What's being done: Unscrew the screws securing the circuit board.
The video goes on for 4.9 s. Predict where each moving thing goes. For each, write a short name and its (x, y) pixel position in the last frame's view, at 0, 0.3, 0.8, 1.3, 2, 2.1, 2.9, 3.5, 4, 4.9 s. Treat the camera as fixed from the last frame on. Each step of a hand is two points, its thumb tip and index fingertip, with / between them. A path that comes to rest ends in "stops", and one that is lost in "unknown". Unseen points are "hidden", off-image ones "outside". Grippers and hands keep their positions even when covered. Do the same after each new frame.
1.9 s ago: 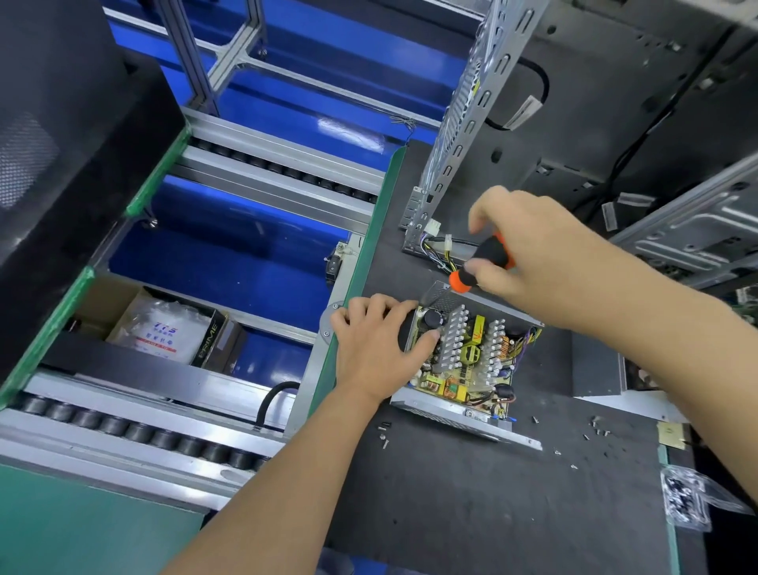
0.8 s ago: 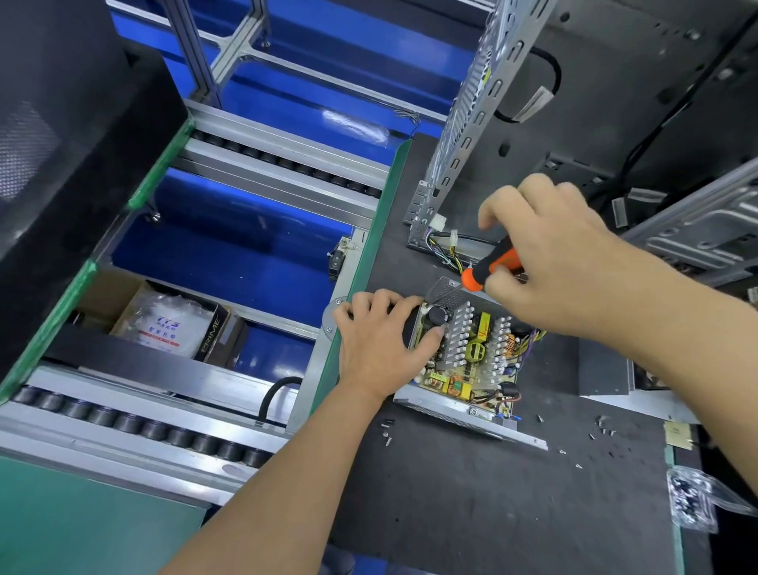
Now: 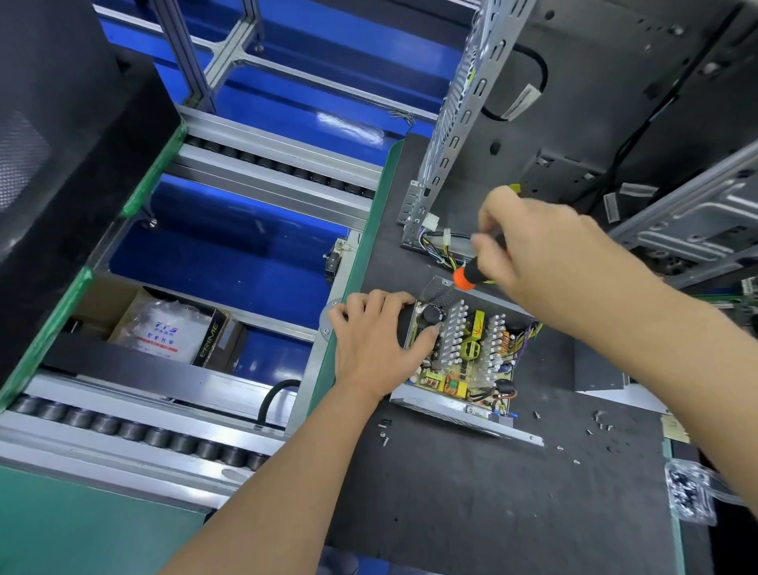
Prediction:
orange and black screwdriver: (474, 272) (481, 268) (514, 259) (654, 346) (654, 357) (651, 356) (640, 341) (628, 303) (615, 315) (621, 277)
metal power supply casing base: (463, 395) (463, 394) (464, 394) (504, 406) (510, 405) (508, 405) (502, 406) (490, 404) (496, 407) (613, 446)
left hand: (434, 324)/(409, 303) (434, 324)/(409, 304) (417, 314)/(412, 306) (480, 279)/(479, 280) (530, 312)/(517, 302) (529, 309)/(514, 297) (524, 303)/(511, 299) (524, 299)/(504, 302) (518, 296)/(516, 302) (611, 321)/(609, 296)
right hand: (467, 243)/(495, 230) (473, 268)/(485, 233) (522, 242)/(535, 238) (676, 330)/(699, 335) (672, 342)/(686, 350) (667, 341)/(683, 349) (631, 325)/(673, 318) (601, 302)/(633, 273) (611, 312)/(620, 276) (601, 265)/(645, 246)

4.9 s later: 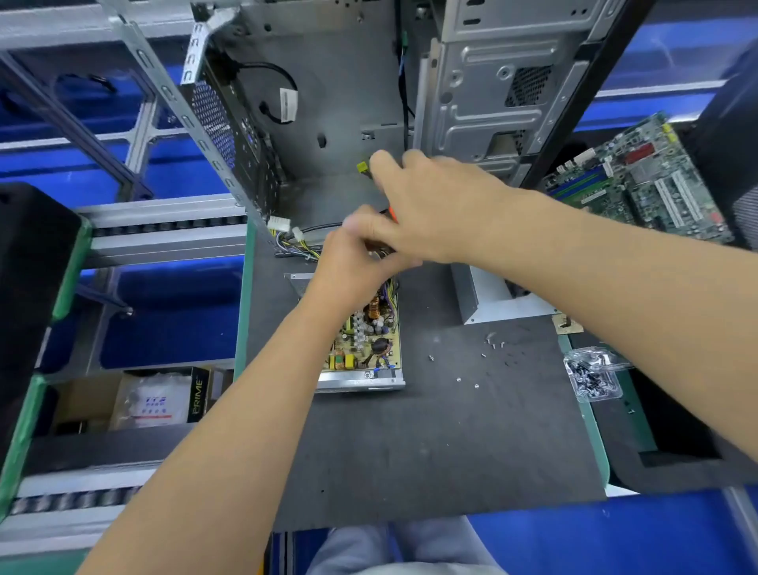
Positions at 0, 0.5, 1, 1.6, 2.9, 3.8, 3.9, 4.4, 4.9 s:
orange and black screwdriver: (386, 221) (420, 248) (413, 245) (461, 268) (587, 243) (428, 324) (406, 331) (279, 319) (279, 319)
power supply circuit board: (362, 338) (362, 338) (362, 338) (362, 338) (362, 338) (362, 338) (362, 338) (344, 330) (346, 328)
metal power supply casing base: (359, 370) (359, 370) (359, 370) (359, 370) (359, 370) (341, 366) (343, 365) (344, 364) (338, 364)
left hand: (419, 257)/(399, 238) (421, 264)/(408, 231) (417, 263)/(399, 234) (387, 269)/(390, 247) (451, 340)/(447, 340) (291, 294)/(280, 308) (298, 313)/(278, 289) (280, 290)/(288, 266) (293, 370)/(286, 280)
right hand: (357, 218)/(398, 187) (396, 244)/(392, 211) (387, 222)/(395, 205) (415, 224)/(426, 216) (542, 183)/(545, 195) (458, 331)/(480, 347) (442, 340)/(464, 355) (347, 309)/(382, 333) (354, 312)/(371, 323)

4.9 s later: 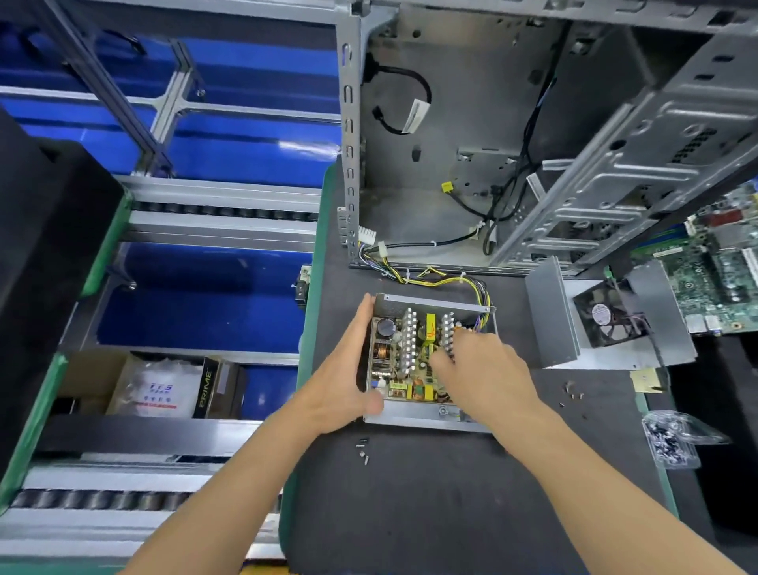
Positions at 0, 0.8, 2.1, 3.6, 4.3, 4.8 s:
orange and black screwdriver: (527, 392) (527, 392) (527, 392) (532, 389) (699, 348) (623, 344)
power supply circuit board: (424, 356) (423, 344) (459, 328) (463, 321) stops
metal power supply casing base: (422, 397) (413, 397) (430, 372) (449, 368) (459, 371) (458, 373)
left hand: (378, 399)/(374, 298) (401, 446)/(375, 293) (412, 409)/(382, 281) (421, 414)/(397, 294) (471, 402)/(468, 363) (461, 393)/(456, 365)
right hand: (444, 343)/(461, 358) (402, 334)/(451, 328) (459, 313)/(492, 313) (493, 419)/(525, 427) (646, 322)/(628, 323) (558, 332)/(572, 336)

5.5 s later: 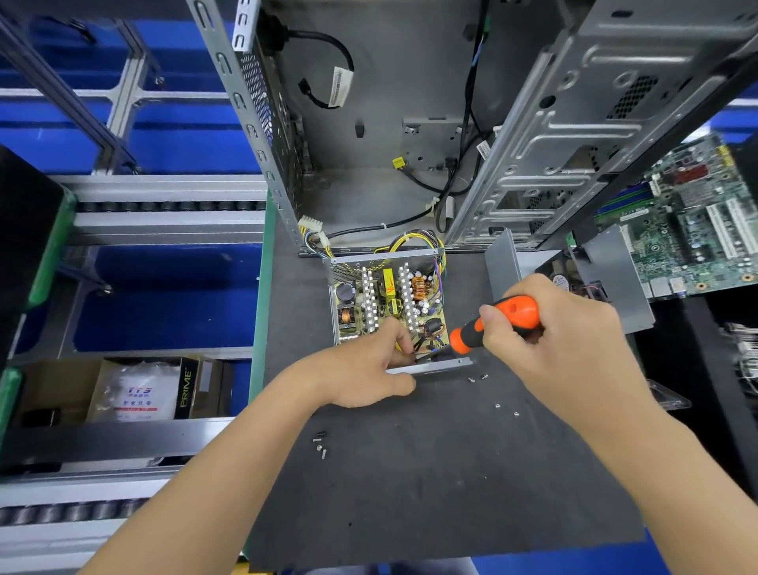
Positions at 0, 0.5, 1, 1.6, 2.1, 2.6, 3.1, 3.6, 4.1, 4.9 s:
orange and black screwdriver: (476, 332) (478, 333) (464, 334) (441, 329) (432, 318) (449, 334) (449, 343) (436, 339) (444, 342) (444, 338)
metal power supply casing base: (412, 359) (412, 360) (412, 362) (412, 361) (442, 368) stops
left hand: (412, 378)/(406, 354) (410, 378)/(402, 354) (413, 379)/(404, 355) (426, 380)/(408, 355) (448, 350)/(440, 335) (455, 343)/(464, 321) (471, 356)/(461, 326) (474, 347)/(459, 328) (462, 346)/(458, 326) (474, 349)/(458, 338)
right hand: (489, 308)/(505, 318) (499, 307)/(509, 318) (459, 323)/(478, 316) (421, 323)/(449, 296) (405, 326)/(445, 293) (429, 307)/(462, 275) (443, 296)/(459, 273) (420, 306)/(455, 280) (427, 307)/(453, 278) (423, 294)/(458, 277)

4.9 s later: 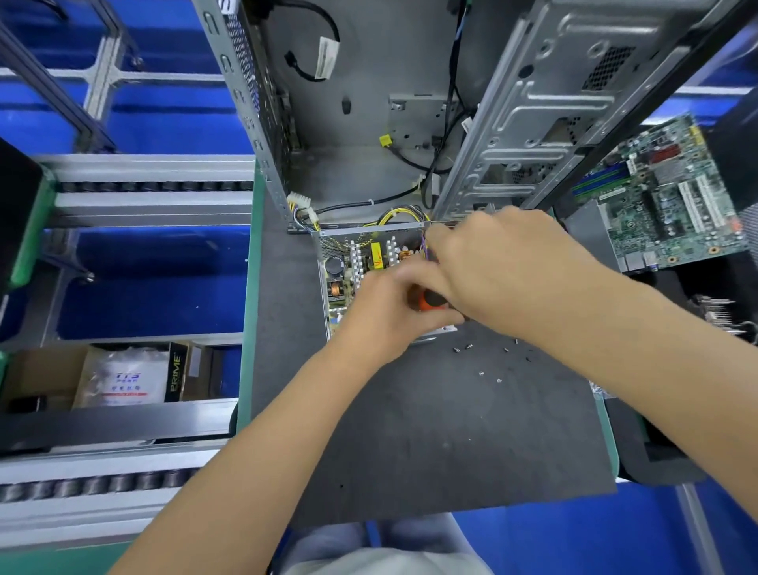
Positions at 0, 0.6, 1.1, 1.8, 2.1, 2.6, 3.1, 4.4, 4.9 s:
orange and black screwdriver: (429, 299) (484, 261) (529, 293) (506, 311) (490, 324) stops
power supply circuit board: (365, 266) (365, 266) (365, 266) (360, 265) (352, 271) (362, 272) (383, 284) (424, 264) (425, 269)
metal power supply casing base: (426, 332) (426, 332) (426, 332) (369, 329) (357, 331) (376, 338) (386, 342) (357, 312) (357, 312)
left hand: (458, 314)/(442, 301) (361, 264)/(378, 261) (336, 257)/(336, 265) (343, 316)/(305, 236) (357, 315)/(307, 234) (362, 341)/(318, 243) (335, 256)/(348, 244) (372, 246)/(373, 239) (372, 250)/(381, 248)
right hand: (408, 256)/(442, 242) (495, 225)/(514, 228) (548, 311)/(568, 330) (349, 249)/(408, 238) (347, 276)/(387, 243) (365, 272)/(403, 253) (380, 276)/(420, 256) (420, 262)/(470, 239) (420, 265)/(468, 240)

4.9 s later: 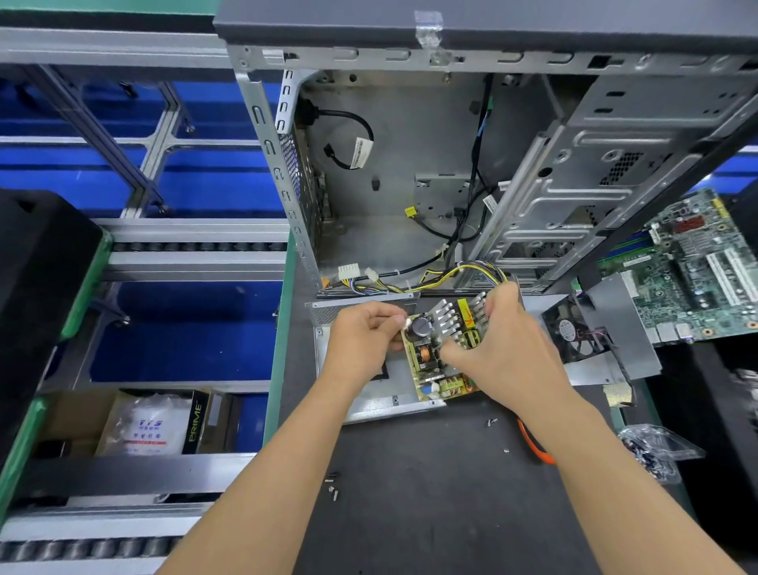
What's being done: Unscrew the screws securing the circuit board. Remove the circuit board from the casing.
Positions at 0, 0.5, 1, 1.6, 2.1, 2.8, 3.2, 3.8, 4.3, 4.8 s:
orange and black screwdriver: (532, 436) (532, 436) (532, 436) (532, 436) (533, 428) (535, 416) (571, 432) outside outside outside
power supply circuit board: (450, 347) (448, 344) (453, 347) (447, 344) (413, 345) (429, 338) stops
metal power supply casing base: (381, 382) (381, 382) (381, 382) (359, 354) (319, 338) stops
left hand: (397, 319)/(406, 318) (411, 363)/(413, 359) (438, 482)/(436, 477) (359, 401)/(346, 406) (310, 382)/(300, 386) (335, 393)/(320, 360) (443, 434)/(444, 416) (436, 449)/(434, 424) outside outside
right hand: (445, 339)/(492, 318) (440, 329)/(484, 309) (438, 331)/(481, 305) (437, 327)/(480, 306) (397, 326)/(439, 302) (499, 373)/(523, 372) (518, 420)/(535, 412) (531, 497)/(532, 484) outside outside

